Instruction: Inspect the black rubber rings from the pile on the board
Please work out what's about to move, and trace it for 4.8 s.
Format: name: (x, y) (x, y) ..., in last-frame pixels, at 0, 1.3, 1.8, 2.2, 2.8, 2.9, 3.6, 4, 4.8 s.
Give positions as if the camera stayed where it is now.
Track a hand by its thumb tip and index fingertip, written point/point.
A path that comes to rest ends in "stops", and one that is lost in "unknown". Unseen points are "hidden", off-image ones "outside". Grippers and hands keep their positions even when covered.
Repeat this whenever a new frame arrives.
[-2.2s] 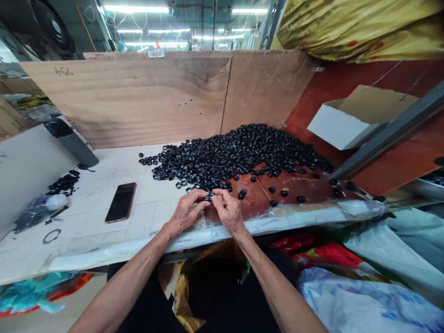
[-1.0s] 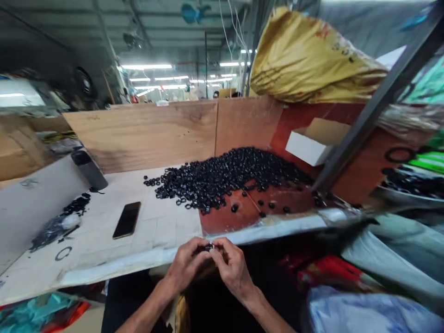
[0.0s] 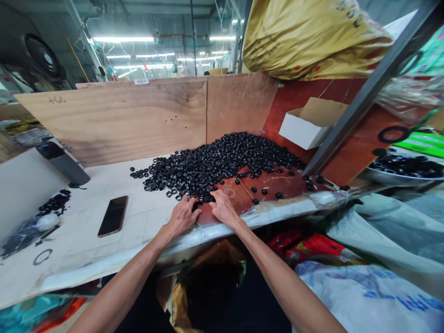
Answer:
left hand: (199, 210)/(199, 201) (195, 215)/(197, 207) (197, 213)/(197, 209) (198, 213)/(199, 209) (195, 211)/(197, 208) (195, 211)/(197, 208) (193, 209)/(193, 210) (195, 213)/(196, 213) (194, 211)/(195, 207)
right hand: (213, 203)/(209, 194) (202, 210)/(198, 206) (200, 209)/(197, 208) (201, 209)/(199, 208) (199, 205)/(200, 214) (199, 204)/(199, 213) (196, 209)/(190, 209) (198, 207)/(196, 208) (199, 210)/(199, 211)

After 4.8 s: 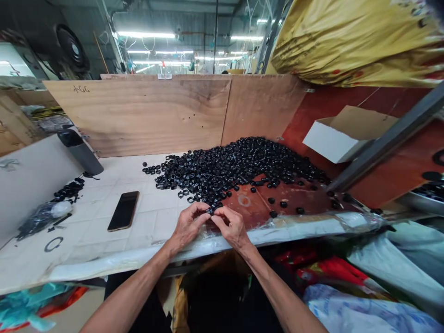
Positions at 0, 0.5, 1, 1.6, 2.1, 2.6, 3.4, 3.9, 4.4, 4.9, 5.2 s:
black rubber ring: (210, 212) (216, 236) (213, 255) hidden hidden hidden hidden hidden hidden hidden hidden
black rubber ring: hidden hidden hidden hidden (215, 212) (217, 214) (218, 214) (219, 215) (218, 212) (216, 232) (210, 243)
left hand: (209, 216)/(210, 212) (215, 241)/(215, 236) (210, 260)/(214, 256) (210, 231)/(208, 225) (212, 220)/(214, 213) (218, 219)/(218, 214) (218, 219)/(216, 212) (220, 219)/(219, 214) (218, 217)/(217, 212) (217, 237)/(216, 230) (207, 252)/(211, 245)
right hand: (215, 216)/(214, 217) (219, 238)/(216, 237) (215, 253)/(217, 259) (240, 227)/(233, 219) (220, 216)/(218, 212) (219, 216)/(218, 213) (224, 216)/(218, 213) (224, 211)/(222, 218) (223, 215)/(224, 220) (220, 232)/(220, 234) (213, 242)/(214, 247)

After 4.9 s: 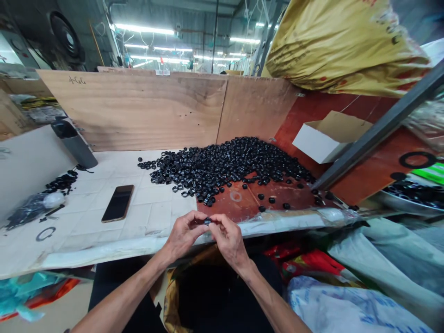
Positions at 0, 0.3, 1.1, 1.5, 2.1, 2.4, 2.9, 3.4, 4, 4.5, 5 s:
black rubber ring: (207, 222) (201, 233) hidden hidden hidden hidden hidden hidden hidden hidden hidden
black rubber ring: hidden hidden (203, 205) (204, 203) (205, 203) (204, 203) (204, 203) (206, 206) (204, 203) (207, 212) (200, 237)
left hand: (208, 226)/(208, 220) (198, 240)/(202, 234) (199, 207)/(202, 204) (203, 204)/(201, 200) (204, 207)/(204, 201) (204, 208)/(204, 202) (205, 208)/(203, 203) (207, 209)/(205, 205) (204, 207)/(202, 203) (207, 220)/(205, 214) (200, 243)/(197, 237)
right hand: (211, 222)/(211, 225) (204, 231)/(205, 236) (208, 209)/(204, 205) (208, 206)/(207, 202) (208, 205)/(206, 201) (207, 205)/(204, 203) (208, 206)/(204, 203) (210, 203)/(208, 198) (208, 205)/(209, 211) (211, 215)/(207, 213) (203, 240)/(201, 240)

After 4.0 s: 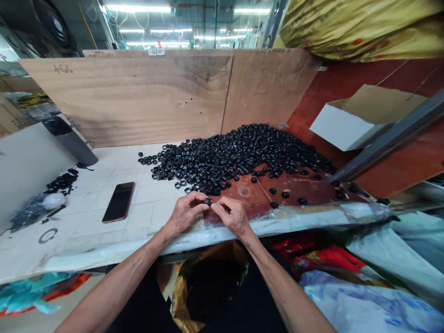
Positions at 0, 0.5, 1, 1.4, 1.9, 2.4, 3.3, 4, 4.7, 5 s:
black rubber ring: (208, 202) (211, 213) (204, 241) (205, 246) (209, 251) (210, 256) hidden hidden hidden hidden
left hand: (209, 206)/(206, 202) (212, 222)/(209, 215) (204, 249)/(201, 240) (206, 253)/(203, 245) (208, 257)/(206, 247) (209, 261)/(209, 253) (170, 163)/(162, 161) (196, 182)/(186, 175) (202, 215)/(203, 210) (201, 215)/(204, 211)
right hand: (213, 204)/(214, 210) (216, 216)/(212, 213) (207, 245)/(206, 244) (208, 251)/(206, 249) (214, 249)/(213, 257) (213, 258)/(211, 260) (217, 185)/(231, 171) (208, 190)/(214, 178) (217, 207)/(214, 204) (219, 212)/(216, 211)

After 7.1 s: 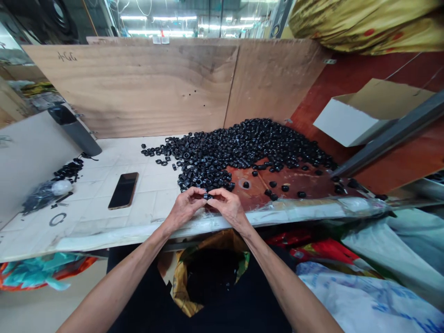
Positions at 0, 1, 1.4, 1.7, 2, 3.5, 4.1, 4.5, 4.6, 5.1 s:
black rubber ring: (207, 196) (207, 198) (208, 198) (207, 199) (209, 199) (208, 200) (208, 200) (208, 223) (207, 226) (209, 235)
left hand: (206, 200)/(204, 194) (209, 203)/(207, 197) (208, 203)/(207, 197) (209, 204)/(207, 198) (209, 204)/(207, 199) (211, 204)/(208, 199) (209, 207)/(207, 202) (208, 228)/(206, 222) (208, 231)/(207, 225) (208, 240)/(209, 234)
right hand: (209, 201)/(208, 196) (211, 200)/(211, 199) (211, 200)/(210, 197) (210, 201)/(209, 198) (212, 202)/(211, 200) (212, 200)/(213, 209) (211, 204)/(211, 206) (211, 226)/(211, 228) (211, 228)/(211, 231) (213, 234)/(212, 239)

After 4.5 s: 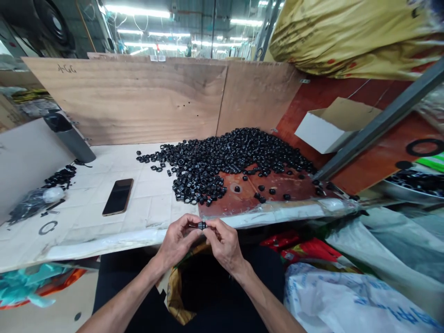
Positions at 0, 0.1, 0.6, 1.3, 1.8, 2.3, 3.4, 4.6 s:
black rubber ring: (202, 225) (201, 228) (203, 237) hidden hidden hidden hidden hidden
left hand: (202, 230)/(201, 225) (202, 233)/(201, 228) (203, 241)/(203, 236) (206, 225)/(207, 225) (205, 205)/(208, 201) (210, 207)/(208, 199) (213, 209)/(212, 198) (212, 206)/(211, 201)
right hand: (205, 228)/(205, 230) (205, 230)/(205, 233) (207, 236)/(206, 241) (225, 214)/(223, 214) (217, 203)/(217, 201) (211, 206)/(212, 201) stops

